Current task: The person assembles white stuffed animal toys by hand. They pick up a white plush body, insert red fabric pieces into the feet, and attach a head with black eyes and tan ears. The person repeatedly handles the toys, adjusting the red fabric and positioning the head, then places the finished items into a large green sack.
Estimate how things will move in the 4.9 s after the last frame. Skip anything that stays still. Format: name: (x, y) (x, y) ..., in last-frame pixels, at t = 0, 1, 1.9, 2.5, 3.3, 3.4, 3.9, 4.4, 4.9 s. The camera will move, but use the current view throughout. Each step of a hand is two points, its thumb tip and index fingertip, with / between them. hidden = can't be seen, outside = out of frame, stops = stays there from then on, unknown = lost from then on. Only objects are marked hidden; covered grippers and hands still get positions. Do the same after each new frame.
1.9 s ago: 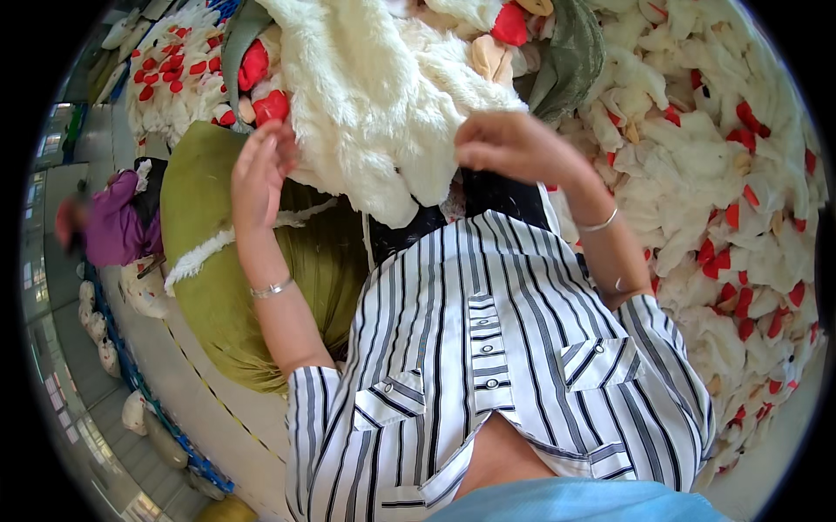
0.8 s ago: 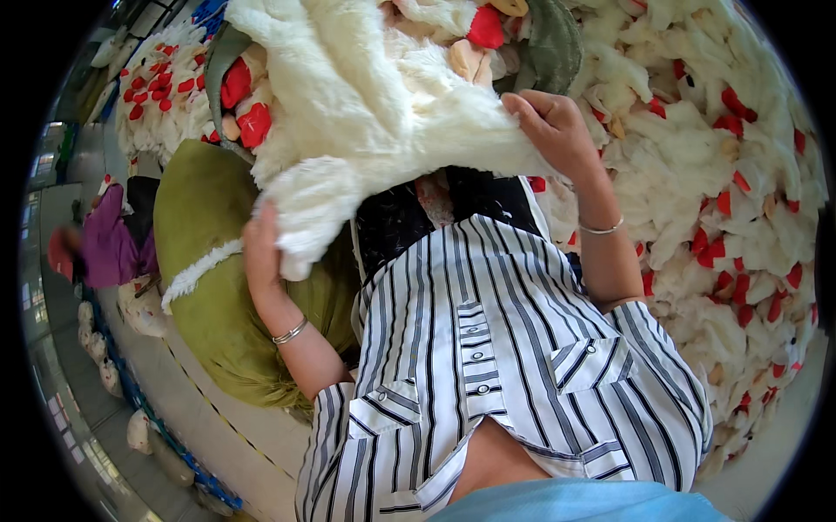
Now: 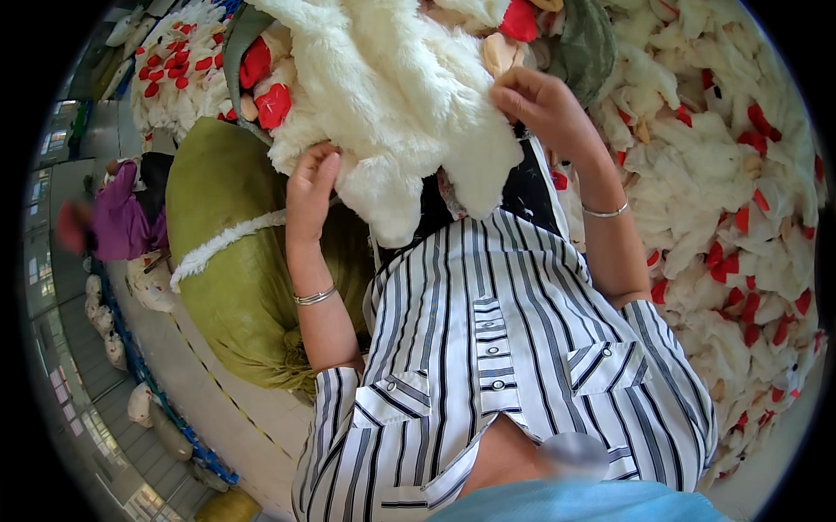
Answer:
white plush lamb skin: (398, 104) (391, 146) (426, 103) (465, 248) (442, 212) (443, 215) (449, 213) (402, 184) (394, 199)
left hand: (330, 155)/(337, 155) (300, 136)/(315, 125) (384, 146)/(382, 126) (423, 283)/(415, 210) (375, 162)/(381, 151) (381, 162)/(386, 149) (424, 180)/(423, 158) (277, 166)/(301, 137) (301, 159)/(290, 133)
right hand: (495, 91)/(500, 100) (480, 246)/(475, 239) (459, 142)/(455, 126) (440, 165)/(436, 179) (468, 127)/(443, 133) (462, 135)/(440, 139) (452, 133)/(432, 138) (478, 158)/(443, 146) (436, 179)/(417, 160)

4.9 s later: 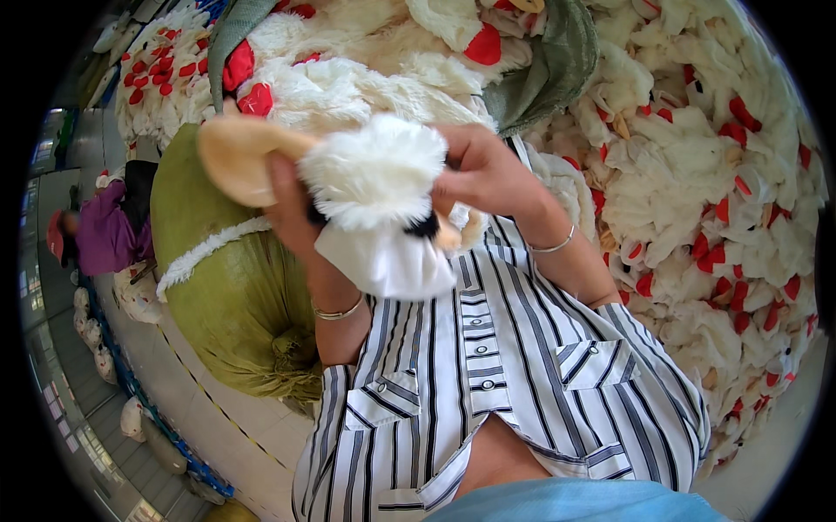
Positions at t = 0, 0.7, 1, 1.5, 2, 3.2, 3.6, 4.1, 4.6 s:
white plush lamb skin: (379, 196) (349, 181) (352, 181) (362, 174) (375, 174) (405, 173) (408, 164) (416, 161) (417, 157)
left hand: (287, 157)/(275, 132) (259, 186)/(241, 151) (257, 192)/(241, 152) (293, 173)/(248, 155) (237, 175)/(257, 153) (200, 237)/(203, 240) (218, 230)/(217, 237) (231, 222)/(232, 232) (256, 210)/(258, 220)
right hand: (420, 175)/(401, 157) (426, 202)/(418, 127) (443, 166)/(434, 138) (501, 119)/(478, 83) (497, 100)/(481, 92) (623, 62)/(592, 48) (617, 58)/(584, 47) (613, 47)/(586, 36) (605, 45)/(576, 36)

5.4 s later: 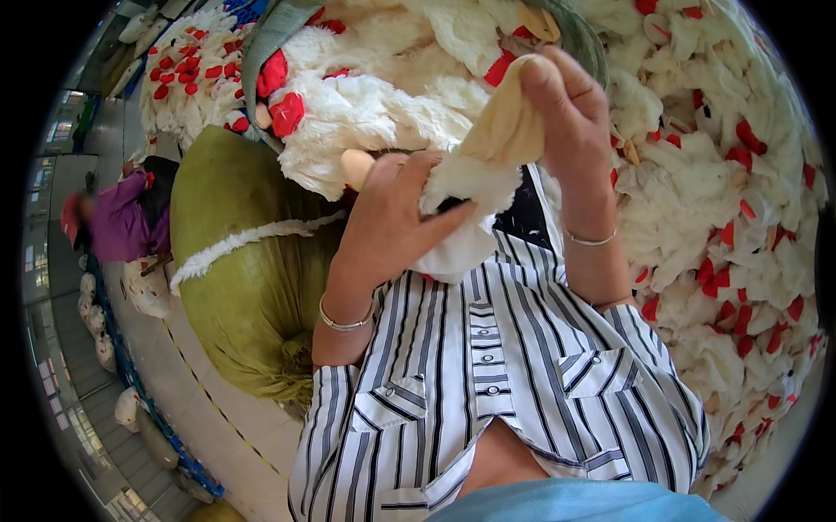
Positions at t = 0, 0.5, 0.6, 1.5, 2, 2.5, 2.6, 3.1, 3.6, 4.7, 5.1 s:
white plush lamb skin: (468, 202) (452, 215) (451, 214) (446, 189) (436, 180) (438, 182) (455, 181) (440, 119) (450, 134) (466, 156) (462, 149)
left hand: (457, 201)/(448, 169) (414, 116)/(445, 131) (415, 115)/(446, 130) (408, 121)/(426, 125) (383, 127)/(406, 122) (396, 127)/(417, 123) (431, 139)/(441, 125) outside (418, 80)/(407, 70) (484, 81)/(482, 48) (457, 83)/(440, 76)
right hand: (538, 63)/(522, 81) (446, 160)/(446, 135) (443, 162)/(441, 134) (423, 205)/(443, 187) (499, 116)/(496, 137) (465, 159)/(457, 167) (465, 162)/(454, 178) outside (495, 88)/(515, 59) (503, 89)/(502, 43) (541, 52)/(544, 34)

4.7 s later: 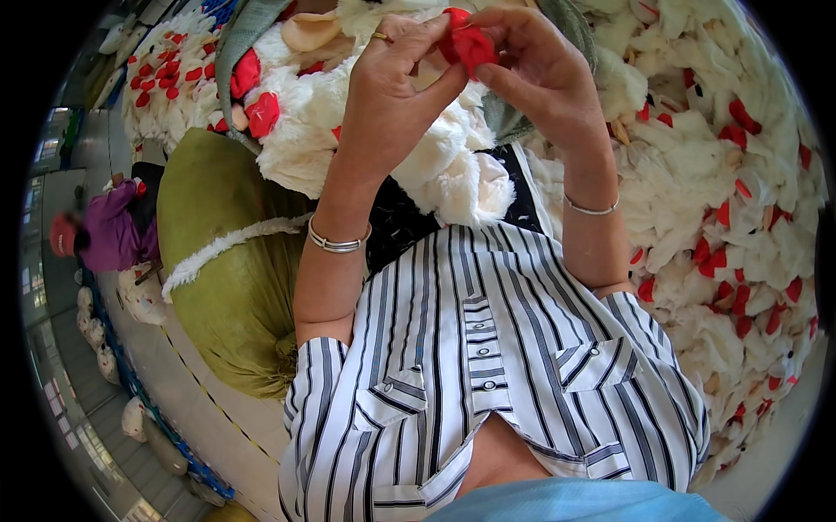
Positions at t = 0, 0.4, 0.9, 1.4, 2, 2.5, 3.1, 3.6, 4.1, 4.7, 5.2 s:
white plush lamb skin: (444, 144) (440, 137) (438, 140) (441, 139) (441, 145) (432, 133) (434, 117) (420, 126) (417, 147) (429, 158) (414, 115)
left hand: (460, 65)/(456, 30) (430, 69)/(412, 62) (455, 65)/(437, 55) (424, 56)/(425, 37) (454, 63)/(448, 37) (405, 35)/(396, 8) (349, 152)/(337, 124) (292, 75)/(301, 54) (331, 60)/(346, 35) (412, 108)/(401, 97) (112, 156)/(126, 113)
right hand: (479, 71)/(475, 23) (519, 30)/(520, 11) (487, 53)/(486, 22) (471, 45)/(468, 26) (474, 46)/(464, 33) (493, 26)/(475, 27) (600, 30)/(586, 21) (477, 64)/(473, 53) (409, 111)/(418, 87) (442, 96)/(434, 89) (679, 39)/(662, 30)

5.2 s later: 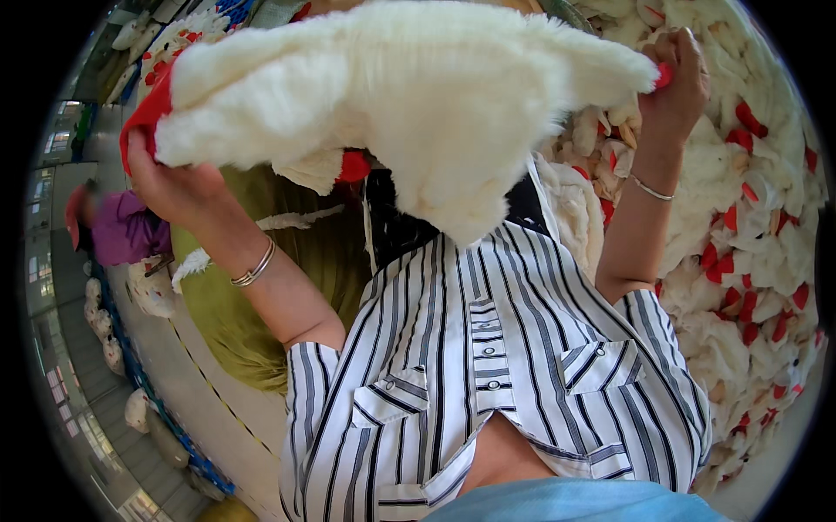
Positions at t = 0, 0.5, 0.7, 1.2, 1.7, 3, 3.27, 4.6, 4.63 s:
white plush lamb skin: (425, 104) (417, 94) (415, 92) (421, 76) (433, 106) hidden hidden hidden hidden
white plush lamb skin: (313, 170) (313, 170) (313, 170) (313, 170) (313, 170) (382, 119) (404, 115) (423, 131) (423, 131)

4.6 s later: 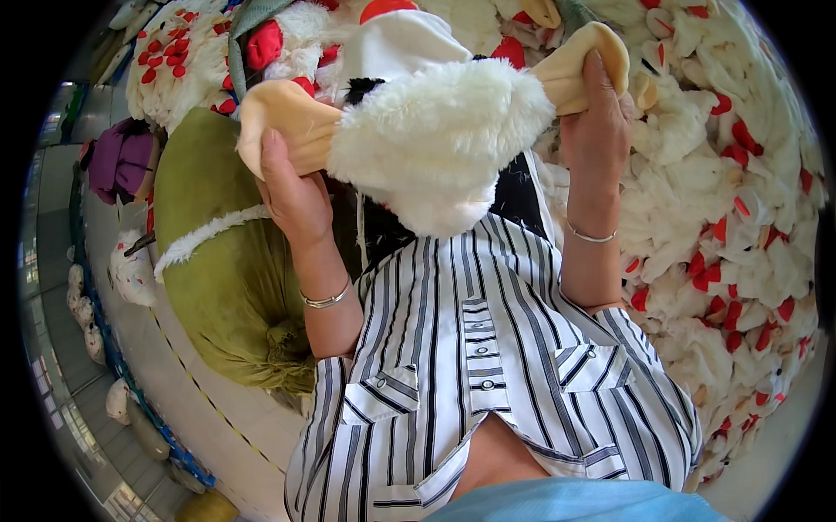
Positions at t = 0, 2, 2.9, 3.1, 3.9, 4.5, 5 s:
white plush lamb skin: (431, 130) (389, 85) (394, 130) (392, 130) (411, 117) (404, 123) (410, 148)
left hand: (261, 133)/(277, 102) outside (369, 84)/(371, 67) (363, 85)/(366, 73) outside (337, 117)/(345, 111) (345, 135)/(346, 124)

